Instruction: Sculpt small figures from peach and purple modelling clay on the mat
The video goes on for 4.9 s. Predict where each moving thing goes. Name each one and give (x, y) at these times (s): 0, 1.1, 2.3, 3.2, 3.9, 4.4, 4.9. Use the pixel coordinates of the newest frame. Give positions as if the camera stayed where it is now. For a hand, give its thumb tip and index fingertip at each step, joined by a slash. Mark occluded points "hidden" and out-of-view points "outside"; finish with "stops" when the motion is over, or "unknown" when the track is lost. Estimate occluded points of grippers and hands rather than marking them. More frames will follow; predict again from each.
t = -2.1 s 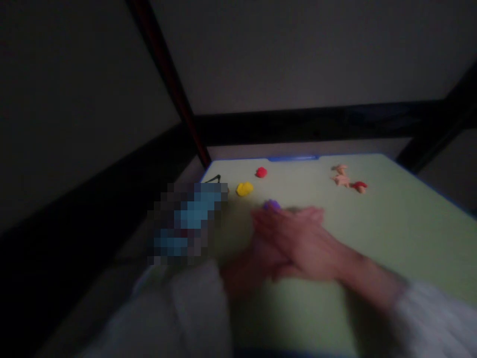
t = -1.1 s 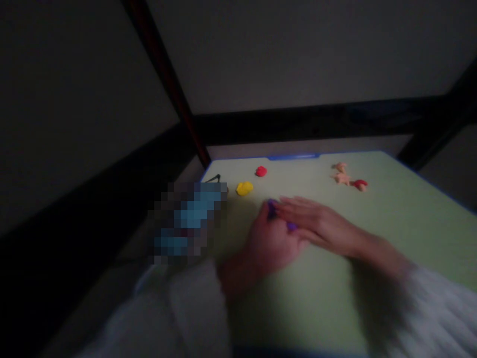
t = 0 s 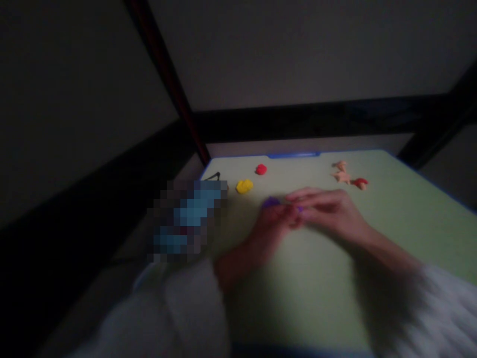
small piece of purple clay: (300, 209) (300, 215) (300, 208) (294, 214) (289, 210) (292, 208) (302, 220)
left hand: (300, 208)/(303, 217) (303, 213)/(301, 233) (296, 210)/(301, 223) (291, 209)/(288, 228) (282, 203)/(284, 222) (293, 210)/(289, 226) (299, 216)/(291, 231)
right hand: (300, 216)/(293, 210) (296, 208)/(303, 229) (303, 200)/(310, 218) (295, 207)/(305, 230) (291, 208)/(300, 226) (293, 204)/(302, 221) (297, 211)/(312, 229)

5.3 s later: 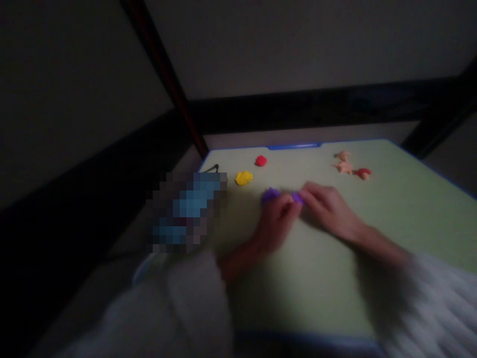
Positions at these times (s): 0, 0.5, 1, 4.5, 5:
small piece of purple clay: (297, 199) (294, 197) (292, 195) (281, 223) hidden
left hand: (300, 204)/(293, 216) (294, 200)/(293, 213) (294, 197)/(292, 211) (278, 189)/(303, 184) (286, 202)/(299, 182)
right hand: (298, 193)/(306, 207) (302, 190)/(301, 202) (296, 202)/(296, 197) (301, 200)/(275, 175) (261, 250)/(250, 203)

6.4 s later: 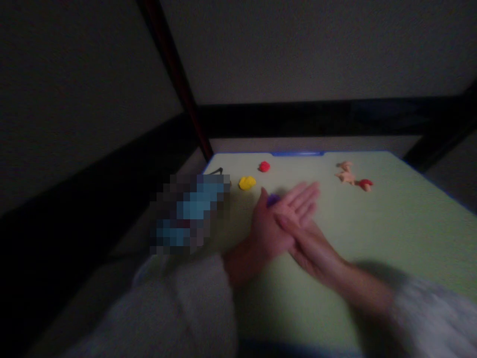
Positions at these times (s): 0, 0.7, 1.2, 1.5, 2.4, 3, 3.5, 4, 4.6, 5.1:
small piece of purple clay: hidden hidden (282, 221) (281, 223) (283, 222) (279, 219) (280, 225) (282, 225) (285, 228) (288, 229)
left hand: (269, 186)/(307, 183) (267, 185)/(306, 180) (265, 185)/(303, 181) (266, 184)/(308, 179) (267, 184)/(306, 179) (261, 182)/(298, 176) (272, 191)/(295, 190) (276, 196)/(292, 197) (279, 191)/(319, 199) (287, 196)/(316, 198)
right hand: (281, 217)/(279, 198) (282, 217)/(277, 199) (287, 211)/(277, 205) (282, 216)/(280, 201) (283, 211)/(282, 198) (290, 210)/(287, 204) (289, 230)/(274, 217) (287, 236)/(278, 229) (309, 199)/(319, 173) (289, 230)/(294, 230)

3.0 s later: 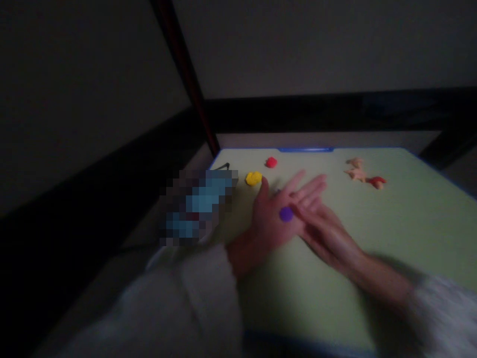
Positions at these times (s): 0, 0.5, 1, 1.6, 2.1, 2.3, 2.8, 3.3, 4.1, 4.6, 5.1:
small piece of purple clay: (286, 214) (288, 220) (289, 220) (292, 223) (295, 225) (293, 222) (287, 216) (288, 218) (291, 221) (295, 219) (292, 224)
left hand: (269, 176)/(307, 171) (279, 186)/(303, 186) (284, 191)/(300, 193) (287, 186)/(329, 195) (295, 191)/(325, 193) (289, 188)/(314, 189) (271, 179)/(308, 174) (276, 178)/(323, 177) (272, 178)/(312, 173) stops
right hand: (299, 205)/(295, 199) (296, 225)/(282, 212) (295, 231)/(286, 224) (319, 194)/(330, 167) (297, 225)/(302, 225) (294, 223)/(302, 225) (305, 196)/(305, 191) (288, 215)/(288, 195) (292, 212)/(288, 200) (286, 219)/(285, 208) (290, 213)/(289, 199)

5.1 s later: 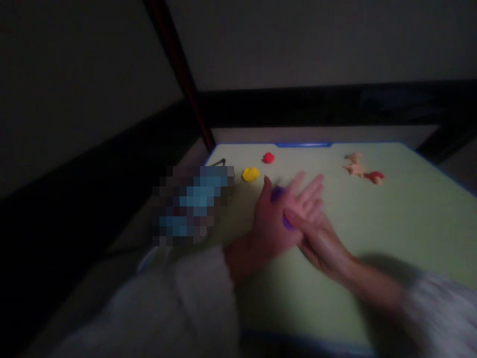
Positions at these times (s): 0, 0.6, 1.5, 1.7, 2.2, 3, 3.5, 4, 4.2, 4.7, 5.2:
small piece of purple clay: (288, 222) (292, 214) (279, 210) (282, 211) (305, 193) (304, 194) (304, 196) (304, 197) (303, 199) stops
left hand: (269, 176)/(307, 171) (268, 175)/(311, 171) (258, 167)/(292, 157) (268, 170)/(293, 160) (297, 187)/(297, 203) (304, 191)/(298, 210) (306, 194)/(300, 212) (303, 196)/(294, 214) stops
right hand: (287, 211)/(285, 196) (285, 215)/(285, 202) (294, 204)/(303, 214) (281, 213)/(291, 222) (304, 195)/(314, 195) (311, 198)/(313, 194) (310, 203)/(306, 201) (313, 204)/(306, 204) (312, 206)/(307, 207) (314, 210)/(308, 213) (316, 208)/(310, 209)

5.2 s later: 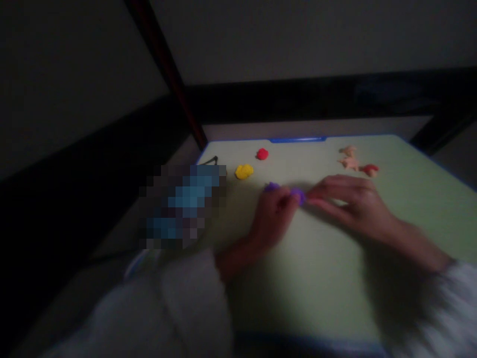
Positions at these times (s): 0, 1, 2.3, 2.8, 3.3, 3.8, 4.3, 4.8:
small piece of purple clay: (298, 197) (300, 200) (299, 196) (300, 196) (305, 204) stops
right hand: (312, 204)/(306, 205) (309, 207)/(311, 210) (304, 198)/(308, 210) (306, 198)/(309, 211) (311, 206)/(307, 213) stops

